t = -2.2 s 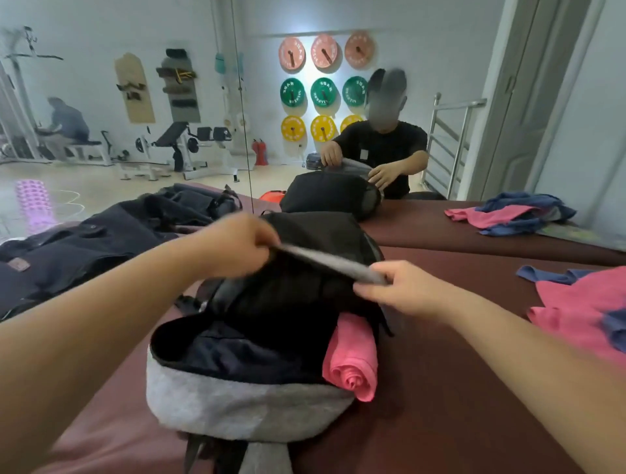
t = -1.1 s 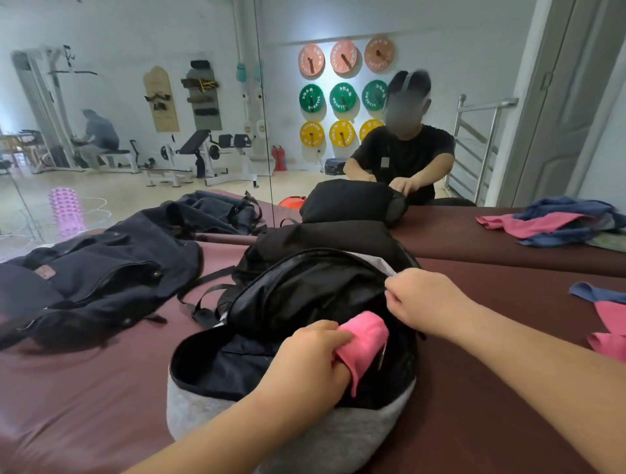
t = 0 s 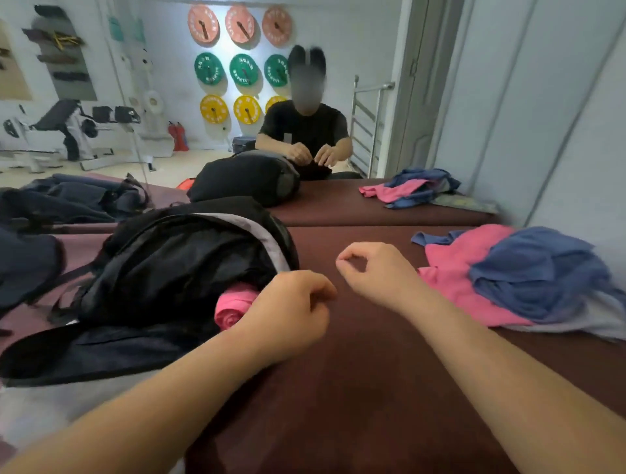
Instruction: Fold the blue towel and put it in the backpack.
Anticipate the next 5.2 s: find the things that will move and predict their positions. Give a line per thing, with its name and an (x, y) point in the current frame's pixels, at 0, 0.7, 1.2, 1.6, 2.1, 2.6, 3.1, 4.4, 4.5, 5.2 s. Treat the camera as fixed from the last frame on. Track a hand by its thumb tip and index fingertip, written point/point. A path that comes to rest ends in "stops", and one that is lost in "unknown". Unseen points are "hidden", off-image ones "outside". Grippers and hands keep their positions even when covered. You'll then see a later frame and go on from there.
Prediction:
blue towel: (538, 274) (559, 269) (505, 217) (476, 317) (482, 301) (440, 313) (491, 226) (425, 338) (418, 340) (410, 348)
left hand: (315, 303)/(336, 296) (495, 291)/(483, 260) (427, 169)/(432, 168) (423, 267)/(428, 274) (352, 273)/(361, 270) (329, 248)/(334, 268) (338, 181)/(342, 201) (404, 349)/(404, 337) (421, 410)/(420, 374) (394, 394)/(396, 361)
right hand: (340, 265)/(338, 266) (530, 317)/(524, 306) (510, 284)/(514, 284) (419, 307)/(427, 262) (536, 248)/(533, 248) (538, 276)/(558, 293) (611, 233)/(604, 230) (415, 315)/(443, 348) (400, 343)/(420, 374) (400, 362)/(391, 356)

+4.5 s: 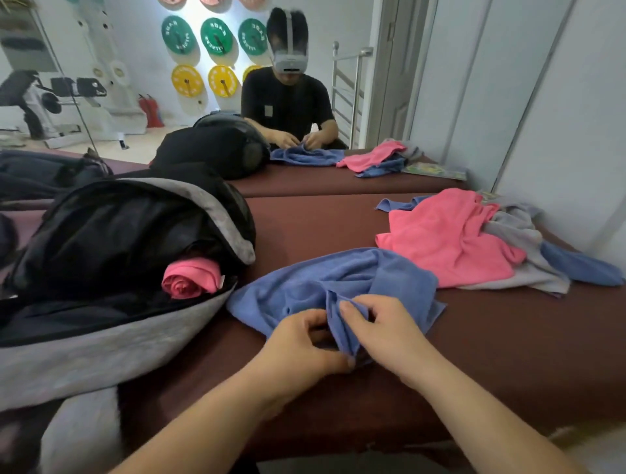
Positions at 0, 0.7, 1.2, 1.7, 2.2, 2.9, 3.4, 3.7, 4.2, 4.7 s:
blue towel: (335, 291) (331, 296) (334, 299) (334, 297) (328, 283) (325, 275) (358, 277) (348, 250) (360, 185) (367, 228)
left hand: (353, 362)/(356, 329) (331, 349)/(334, 318) (310, 319)/(324, 322) (328, 330)/(338, 319) (329, 159)/(342, 169) (320, 138)/(334, 143) (257, 203)/(280, 200) (254, 154)/(275, 147) (247, 117)/(268, 104) (254, 136)/(264, 130)
right hand: (341, 302)/(359, 330) (337, 319)/(330, 314) (320, 333)/(313, 324) (357, 314)/(346, 302) (346, 287)/(347, 270) (353, 291)/(339, 298) (465, 232)/(446, 217) (458, 177)/(464, 152) (471, 122)/(490, 113) (511, 89)/(505, 101)

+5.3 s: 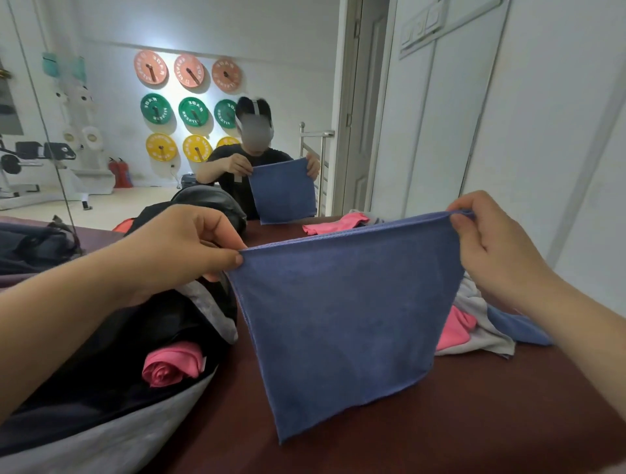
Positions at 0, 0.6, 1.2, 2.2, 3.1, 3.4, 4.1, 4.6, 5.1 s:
blue towel: (344, 318) (334, 378) (330, 384) (331, 392) (340, 441) (343, 422) (342, 417) (321, 411) (369, 421)
left hand: (238, 261)/(241, 257) (250, 283)/(261, 280) (348, 400)/(346, 396) outside/(281, 465) outside/(239, 472) (257, 388)/(267, 365) (263, 405)/(258, 396) (273, 337)/(267, 312) (348, 348)/(355, 332)
right hand: (456, 215)/(448, 221) (400, 272)/(396, 276) (418, 439)/(418, 420) (412, 458)/(422, 441) (438, 432)/(436, 436) (418, 376)/(412, 372) (405, 369)/(410, 372) (400, 375)/(404, 377) (419, 381)/(417, 372)

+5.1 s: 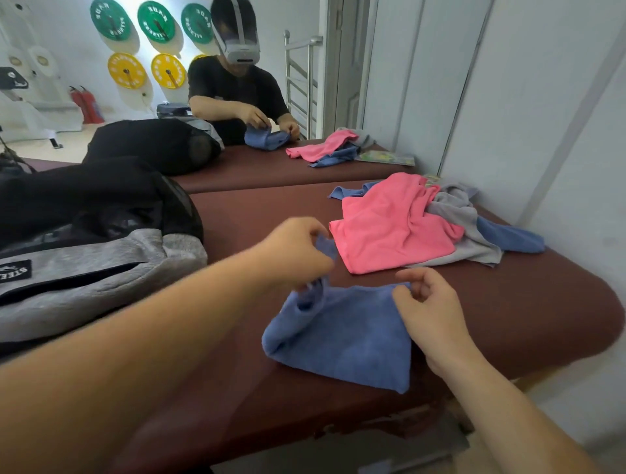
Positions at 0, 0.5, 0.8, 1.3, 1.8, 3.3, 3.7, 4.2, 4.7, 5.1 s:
blue towel: (342, 327) (306, 296) (300, 298) (287, 303) (283, 306) (291, 315) (290, 316) (292, 328) (292, 309) (289, 310)
left hand: (319, 257)/(328, 241) (335, 307)/(324, 296) (272, 366)/(284, 361) (289, 359)/(290, 358) (286, 373)/(289, 362) (279, 361)/(286, 338) (274, 319)/(264, 319) (270, 331)/(272, 325) (265, 329)/(274, 300) (273, 304)/(272, 303)
right hand: (397, 289)/(395, 280) (375, 311)/(383, 313) (362, 323)/(373, 326) (323, 390)/(330, 359) (329, 346)/(322, 346) (317, 331)/(333, 326) (324, 312)/(336, 323) (311, 332)/(320, 311) (307, 297)/(314, 282) (313, 291)/(316, 284)

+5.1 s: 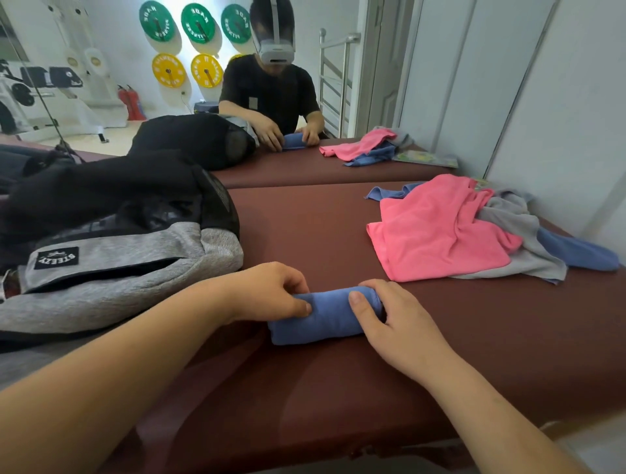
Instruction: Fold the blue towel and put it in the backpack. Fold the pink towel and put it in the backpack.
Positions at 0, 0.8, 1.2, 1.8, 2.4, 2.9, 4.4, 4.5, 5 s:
black and gray backpack: (112, 264) (112, 264) (114, 272) (100, 293) (82, 298) (69, 289) (100, 256) stops
blue towel: (326, 316) (258, 337) (97, 324) (95, 280) (155, 279) hidden hidden hidden hidden
pink towel: (440, 231) (440, 231) (440, 231) (440, 231) (440, 231) (440, 231) (421, 232) (414, 235) (341, 303)
left hand: (309, 308)/(308, 307) (249, 351)/(228, 335) (82, 325)/(63, 323) (86, 265)/(58, 278) (140, 276)/(144, 272) (134, 338)/(148, 281) (400, 263)/(402, 265) (380, 264)/(383, 263) (302, 307)/(282, 314)
right hand: (353, 297)/(355, 290) (281, 315)/(296, 293) (202, 292)/(169, 255) (170, 154)/(181, 186) (175, 195)/(188, 214) (159, 234)/(170, 260) (474, 279)/(481, 249) (469, 279)/(483, 251) (444, 282)/(436, 270)

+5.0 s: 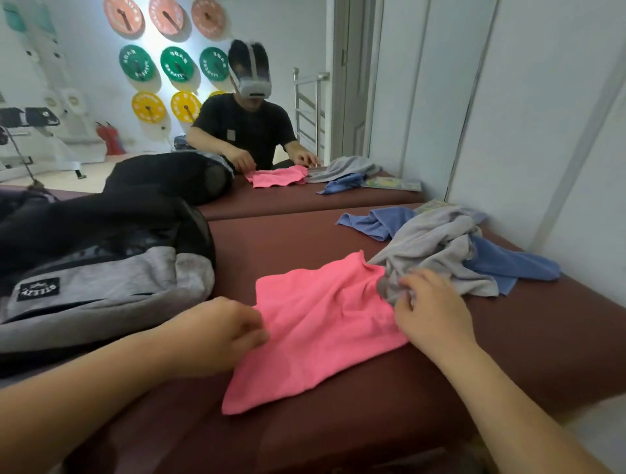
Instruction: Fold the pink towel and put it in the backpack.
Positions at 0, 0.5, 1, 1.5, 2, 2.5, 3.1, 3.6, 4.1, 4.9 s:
pink towel: (318, 327) (302, 350) (271, 372) (293, 310) (306, 268) (291, 337) (265, 337) (263, 347) (268, 356) (164, 339)
left hand: (269, 334)/(251, 342) (280, 298)/(269, 300) (282, 314)/(280, 309) (205, 264)/(202, 254) (209, 187)/(186, 206) (311, 341)/(310, 325) (289, 319)/(283, 287) (284, 303)/(303, 294) (282, 311)/(303, 298) (233, 147)/(262, 153)
right hand: (404, 300)/(398, 289) (353, 304)/(357, 309) (319, 327)/(335, 325) (402, 274)/(412, 276) (481, 247)/(474, 252) (322, 298)/(325, 315) (305, 305)/(298, 283) (300, 308)/(292, 308) (316, 293)/(288, 307) (278, 340)/(282, 333)

